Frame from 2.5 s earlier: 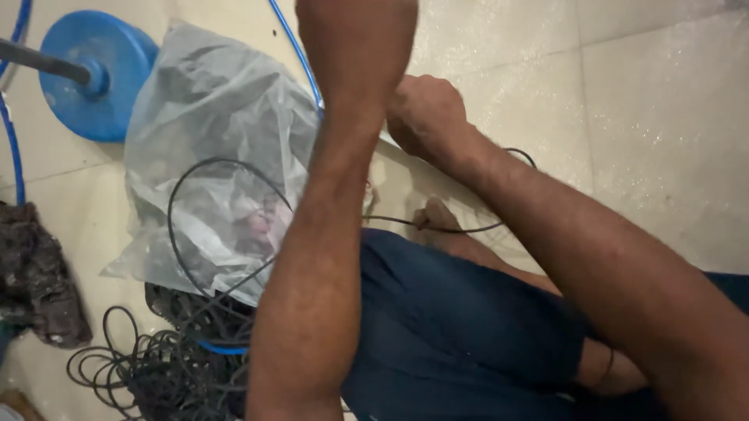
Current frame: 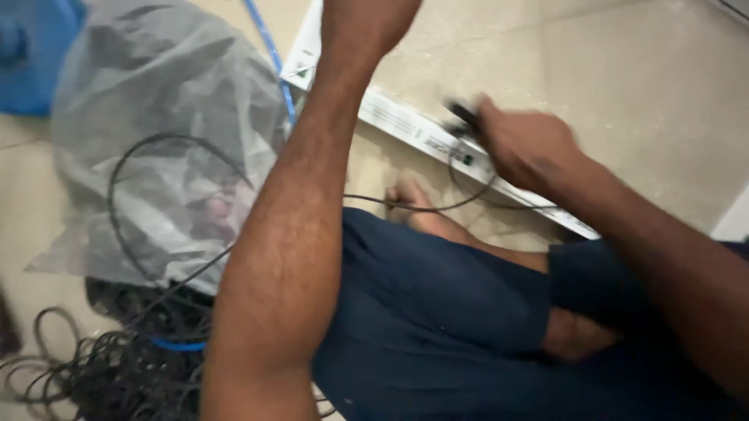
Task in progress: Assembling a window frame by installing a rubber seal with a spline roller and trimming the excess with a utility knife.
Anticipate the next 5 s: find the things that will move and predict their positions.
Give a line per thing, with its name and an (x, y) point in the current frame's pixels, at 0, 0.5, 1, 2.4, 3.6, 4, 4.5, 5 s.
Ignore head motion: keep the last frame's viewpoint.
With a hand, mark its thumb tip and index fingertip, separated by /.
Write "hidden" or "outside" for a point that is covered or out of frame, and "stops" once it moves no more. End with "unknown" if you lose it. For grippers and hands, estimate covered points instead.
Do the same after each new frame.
white window frame with mesh screen: (538, 70) (538, 70) (538, 70) (562, 70) (581, 92) stops
black two-wheeled spline roller: (470, 119) (632, 222) (670, 196) outside (618, 201) (609, 202) (600, 191) (590, 184)
black rubber seal cord: (374, 200) (382, 183) (469, 216) (369, 22) (486, 8) (492, 41) (523, 47) (521, 27)
right hand: (483, 133)/(493, 114) (653, 235)/(656, 228) (669, 213)/(682, 204) outside (615, 218)/(631, 212) (611, 216)/(624, 214) (609, 209)/(616, 210) (599, 201)/(605, 194)

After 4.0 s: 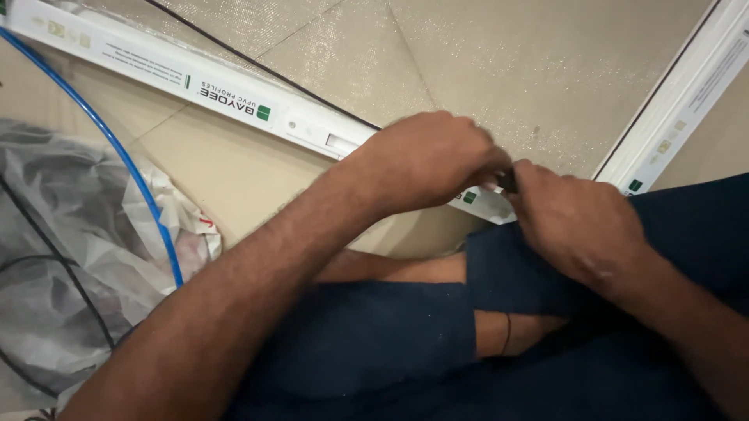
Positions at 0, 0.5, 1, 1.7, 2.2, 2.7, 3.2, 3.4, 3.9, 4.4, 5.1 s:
black two-wheeled spline roller: (509, 179) (494, 168) (477, 166) (428, 150) (409, 147) (388, 139) (359, 126) (356, 126) (337, 117) (528, 192) (540, 191)
black rubber seal cord: (240, 56) (268, 53) (227, 35) (152, 32) (119, 33) (124, 15) outside outside (83, 4) outside outside
left hand: (496, 179)/(489, 176) (483, 182)/(488, 175) (465, 173)/(474, 170) (417, 160)/(429, 148) (393, 154)/(407, 142) (378, 152)/(393, 141) (352, 142)/(366, 126) (346, 141)/(362, 123) (336, 130)/(347, 110) (523, 207)/(533, 195) (382, 187)/(405, 156)
right hand: (513, 200)/(532, 188) (510, 191)/(521, 186) (493, 187)/(501, 172) (448, 169)/(454, 155) (425, 166)/(432, 150) (421, 155)/(419, 138) (387, 153)/(391, 136) (381, 147)/(382, 130) (369, 135)/(366, 118) (553, 216)/(552, 198) (551, 216)/(563, 194)

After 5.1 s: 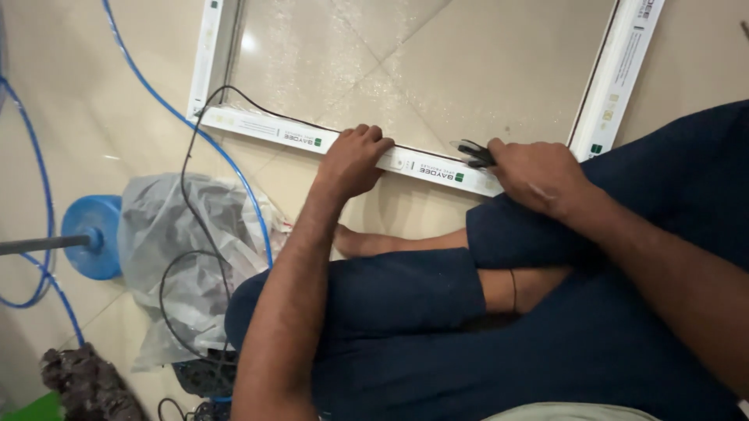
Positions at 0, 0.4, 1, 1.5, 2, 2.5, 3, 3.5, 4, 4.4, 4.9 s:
white window frame with mesh screen: (421, 47) (421, 47) (421, 47) (421, 47) (402, 47) (434, 53) (478, 69) (450, 83) stops
black two-wheeled spline roller: (482, 156) (429, 146) (507, 164) (466, 158) (499, 137) (505, 144) (493, 145) (451, 168) (414, 171) (392, 168) (373, 172)
black rubber seal cord: (225, 87) (225, 87) (225, 87) (225, 87) (225, 87) (225, 87) (225, 87) (353, 171) (250, 179) (268, 168) (270, 167)
left hand: (379, 171)/(389, 148) (407, 145)/(412, 127) (480, 161)/(489, 150) (382, 172)/(390, 145) (373, 160)/(380, 142) (444, 160)/(444, 160) (471, 198)/(479, 189) (325, 177)/(320, 166) (303, 169)/(302, 167) (314, 162)/(314, 164) (318, 165)/(317, 163)
right hand: (493, 172)/(505, 158) (452, 160)/(455, 148) (529, 171)/(533, 164) (486, 167)/(487, 159) (493, 153)/(513, 136) (489, 159)/(505, 132) (483, 166)/(492, 146) (451, 180)/(466, 167) (418, 182)/(426, 168) (395, 178)/(413, 168) (379, 181)/(392, 169)

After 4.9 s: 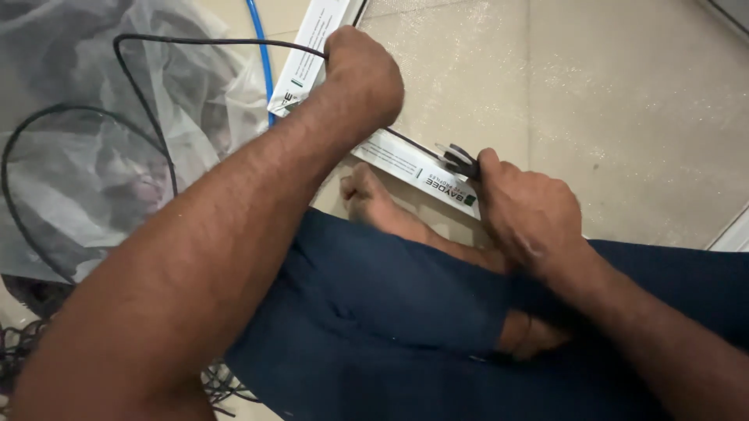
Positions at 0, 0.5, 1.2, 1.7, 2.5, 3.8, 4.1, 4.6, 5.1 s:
black two-wheeled spline roller: (469, 166) (438, 148) (425, 154) (444, 161) (425, 149) (358, 125) (349, 117) (343, 113) (393, 145)
black rubber seal cord: (269, 42) (257, 24) (241, 26) (264, 30) (252, 23) (145, 73) (115, 105) (114, 95) (182, 97)
left hand: (373, 99)/(366, 91) (370, 95)/(366, 72) (413, 150)/(401, 137) (426, 164)/(428, 155) (405, 144)/(418, 135) (334, 116)/(354, 101) (320, 102)/(341, 91) (316, 102)/(338, 87) (370, 137)/(391, 132)
right hand: (476, 183)/(497, 177) (455, 165)/(465, 158) (430, 164)/(446, 154) (450, 177)/(467, 166) (439, 167)/(449, 154) (373, 141)/(385, 130) (363, 137)/(374, 119) (360, 125)/(368, 111) (406, 163)/(418, 146)

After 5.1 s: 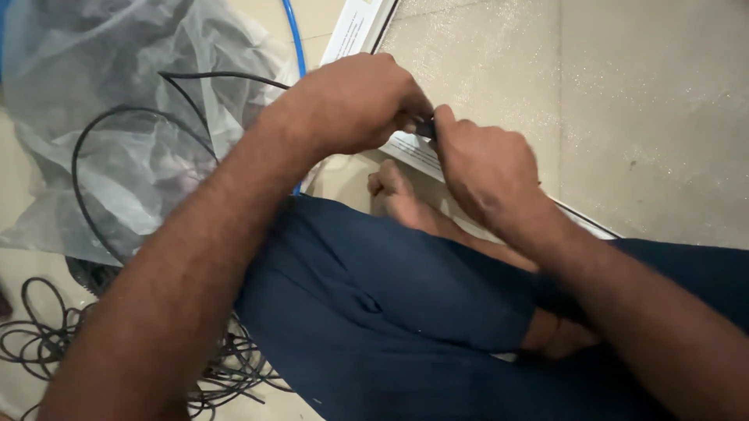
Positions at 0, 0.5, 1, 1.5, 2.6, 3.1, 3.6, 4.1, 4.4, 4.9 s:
white window frame with mesh screen: (579, 94) (579, 94) (579, 94) (579, 94) (579, 94) (642, 37) (633, 15) outside outside outside
black two-wheeled spline roller: (427, 129) (392, 108) (405, 107) (510, 161) (721, 181) (677, 197) (662, 170) (740, 97) outside outside
black rubber seal cord: (234, 75) (200, 72) (270, 68) (398, 78) stops
left hand: (403, 119)/(424, 115) (366, 104)/(392, 96) (390, 108)/(412, 101) (499, 161)/(496, 165) (496, 188)/(532, 155) (494, 173)/(522, 143) (501, 109)/(519, 86) (515, 129)/(520, 97) (485, 25)/outside outside
right hand: (439, 146)/(452, 129) (411, 130)/(420, 111) (424, 136)/(430, 112) (537, 216)/(540, 176) (697, 195)/(717, 193) (681, 198)/(647, 200) (668, 162)/(648, 164) (731, 97)/(710, 99) outside outside

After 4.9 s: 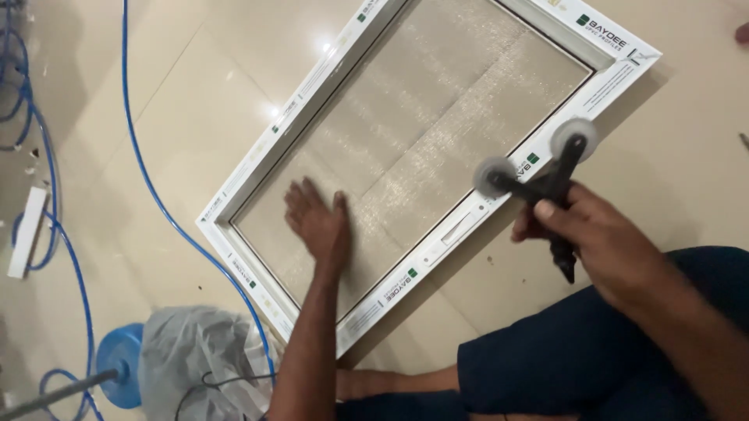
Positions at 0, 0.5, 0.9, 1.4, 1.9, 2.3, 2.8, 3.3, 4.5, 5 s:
white window frame with mesh screen: (421, 146) (421, 146) (421, 146) (421, 146) (423, 170) (430, 161) (432, 125) (400, 110) (402, 205) (402, 205)
black two-wheeled spline roller: (550, 193) (642, 163) (692, 162) (679, 254) (539, 279) (573, 227) (577, 213) (523, 234) (537, 286) (537, 286)
black rubber seal cord: (240, 378) (240, 378) (240, 378) (240, 378) (240, 378) (240, 378) (240, 378) (335, 333) (339, 343) (347, 347)
orange and black utility knife: outside outside outside outside outside outside outside outside hidden (448, 243)
left hand: (340, 192)/(301, 178) (502, 63)/(468, 31) (563, 134)/(553, 85) (351, 266)/(326, 234) (265, 292)/(242, 295) (307, 282)/(285, 266) (364, 280)/(332, 265) (412, 292)/(391, 302) (397, 299)/(379, 288) (394, 299)/(368, 294)
right hand: (543, 202)/(523, 212) (605, 204)/(572, 211) (637, 198)/(603, 201) (620, 197)/(592, 199) (535, 217)/(525, 212) (578, 171)/(566, 166) (573, 170)/(574, 167) (520, 204)/(542, 173) unknown

